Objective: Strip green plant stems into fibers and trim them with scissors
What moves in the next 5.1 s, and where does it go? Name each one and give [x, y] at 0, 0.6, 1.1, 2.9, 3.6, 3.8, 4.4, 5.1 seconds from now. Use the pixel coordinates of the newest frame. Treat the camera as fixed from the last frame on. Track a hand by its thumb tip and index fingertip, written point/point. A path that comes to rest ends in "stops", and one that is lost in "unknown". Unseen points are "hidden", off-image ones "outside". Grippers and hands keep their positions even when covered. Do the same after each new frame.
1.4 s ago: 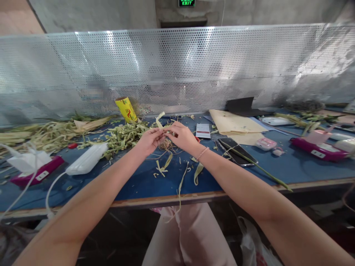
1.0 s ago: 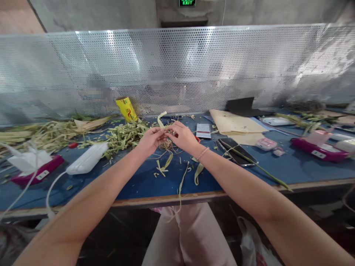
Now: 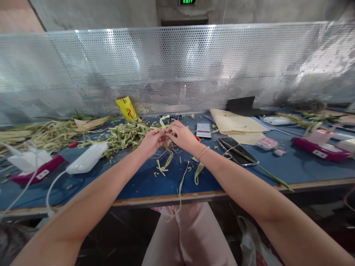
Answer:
pale green folded leaf strip: [163, 126] [168, 127] [162, 127] [152, 125] [147, 125] [147, 126] [145, 123] [149, 123]
yellow and red scissors: [197, 138] [197, 138] hidden [180, 139] [175, 138] stops
left hand: [167, 130]/[167, 132] [169, 132]/[169, 131] [162, 128]/[161, 130] [152, 128]/[151, 128] [146, 127]/[143, 127] [145, 128]/[142, 126] [144, 124]/[143, 126] [148, 125]/[147, 125]
right hand: [167, 134]/[166, 133] [169, 131]/[168, 134] [166, 136]/[162, 131] [181, 140]/[184, 138] [173, 140]/[178, 140] [173, 138]/[179, 141] [172, 140]/[179, 143] [168, 142]/[176, 141]

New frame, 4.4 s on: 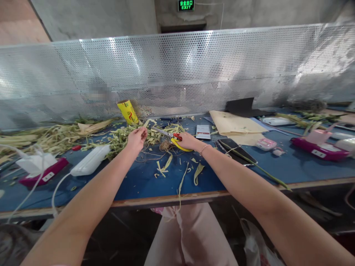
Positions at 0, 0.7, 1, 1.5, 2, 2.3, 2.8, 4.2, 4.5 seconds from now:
pale green folded leaf strip: [146, 126] [149, 125] [152, 128] [153, 129] [153, 130] [153, 130] [164, 132] stops
yellow and red scissors: [174, 139] [172, 139] [172, 139] [172, 139] [172, 137] [175, 145] stops
left hand: [145, 127]/[144, 128] [149, 128]/[148, 128] [151, 130]/[150, 129] [154, 130]/[152, 130] [152, 129]/[151, 129] [153, 129]/[152, 129] [165, 132]/[162, 131] [165, 133]/[164, 130] [166, 134]/[163, 133]
right hand: [172, 142]/[179, 144] [168, 144]/[176, 143] [168, 143]/[174, 141] [169, 142]/[173, 140] [170, 139]/[176, 143] [174, 142]/[176, 139] [165, 136]/[165, 134] stops

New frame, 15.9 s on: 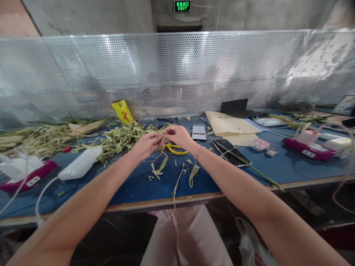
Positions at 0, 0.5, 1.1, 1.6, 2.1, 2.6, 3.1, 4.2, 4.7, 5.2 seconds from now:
forked pale green leaf piece: [160, 168] [160, 168] [160, 168] [160, 168] [160, 168] [160, 168] [160, 168] [155, 138] [157, 134] [157, 134]
left hand: [163, 137]/[163, 137] [165, 138]/[161, 136] [164, 138]/[161, 137] [163, 138]/[160, 135] [163, 138]/[162, 138] [163, 138]/[160, 136] [160, 160]/[168, 159] [168, 141]/[164, 142] [165, 135]/[159, 134] [165, 136]/[160, 133]

